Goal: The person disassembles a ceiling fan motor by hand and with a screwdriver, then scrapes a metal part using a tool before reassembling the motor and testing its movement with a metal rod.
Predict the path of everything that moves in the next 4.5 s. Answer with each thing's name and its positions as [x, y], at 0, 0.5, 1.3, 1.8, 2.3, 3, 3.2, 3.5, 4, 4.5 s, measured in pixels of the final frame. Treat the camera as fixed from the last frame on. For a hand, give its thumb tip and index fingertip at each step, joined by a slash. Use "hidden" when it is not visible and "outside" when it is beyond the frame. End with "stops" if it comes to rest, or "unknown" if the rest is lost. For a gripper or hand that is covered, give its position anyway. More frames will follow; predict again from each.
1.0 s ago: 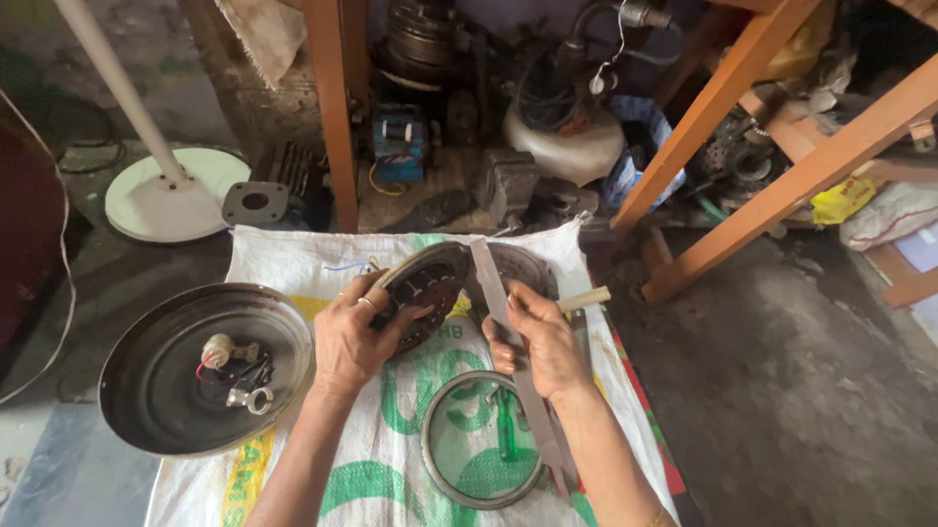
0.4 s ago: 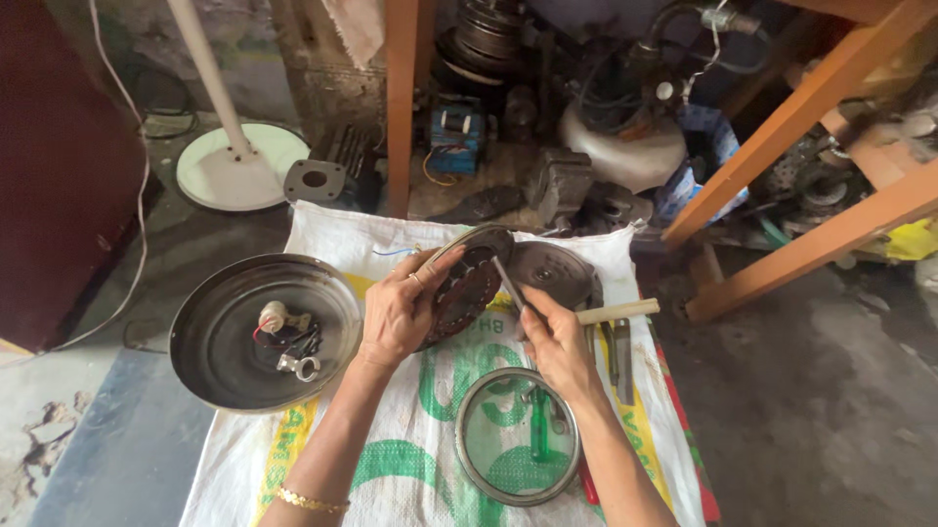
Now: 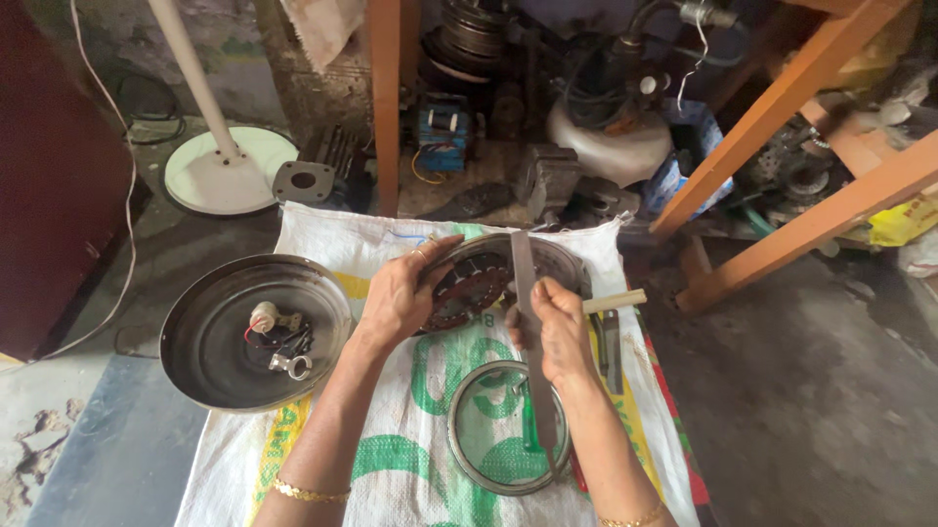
round fan motor stator with copper windings: [466, 284] [469, 282] [451, 280] [453, 283] [443, 284] stops
long flat metal file: [535, 351] [503, 383] [485, 395] [578, 300] [589, 152] [561, 132] [551, 118] [593, 170] [579, 136] [585, 146]
left hand: [443, 265]/[455, 235] [441, 251]/[451, 233] [462, 225]/[449, 229] [457, 228]/[448, 236] [460, 261]/[449, 228] [462, 268]/[449, 234] [465, 267]/[448, 230] [456, 261]/[445, 235] [457, 272]/[447, 240] [458, 274]/[449, 244]
right hand: [536, 286]/[520, 298] [528, 316]/[520, 316] [512, 399]/[486, 356] [551, 312]/[542, 306] [567, 161]/[555, 165] [522, 155]/[527, 144] [493, 189]/[506, 169] [514, 202]/[526, 188] [505, 198]/[517, 180] [508, 205]/[518, 192]

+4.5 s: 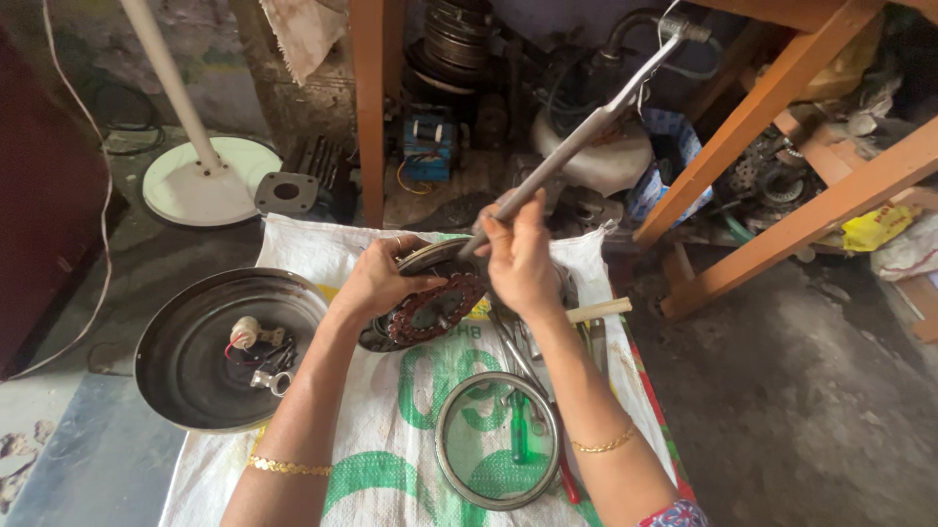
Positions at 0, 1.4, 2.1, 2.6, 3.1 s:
round fan motor stator with copper windings: [425, 299] [443, 277] [441, 276] [422, 269] [439, 272]
long flat metal file: [561, 155] [530, 291] [483, 313] [498, 304] [487, 398]
left hand: [439, 284]/[429, 254] [456, 287]/[428, 242] [453, 285]/[432, 236] [438, 283]/[424, 250] [445, 285]/[437, 228]
right hand: [487, 214]/[497, 201] [473, 274]/[478, 257] [451, 275]/[463, 268] [455, 262]/[451, 254] [485, 359]/[480, 352]

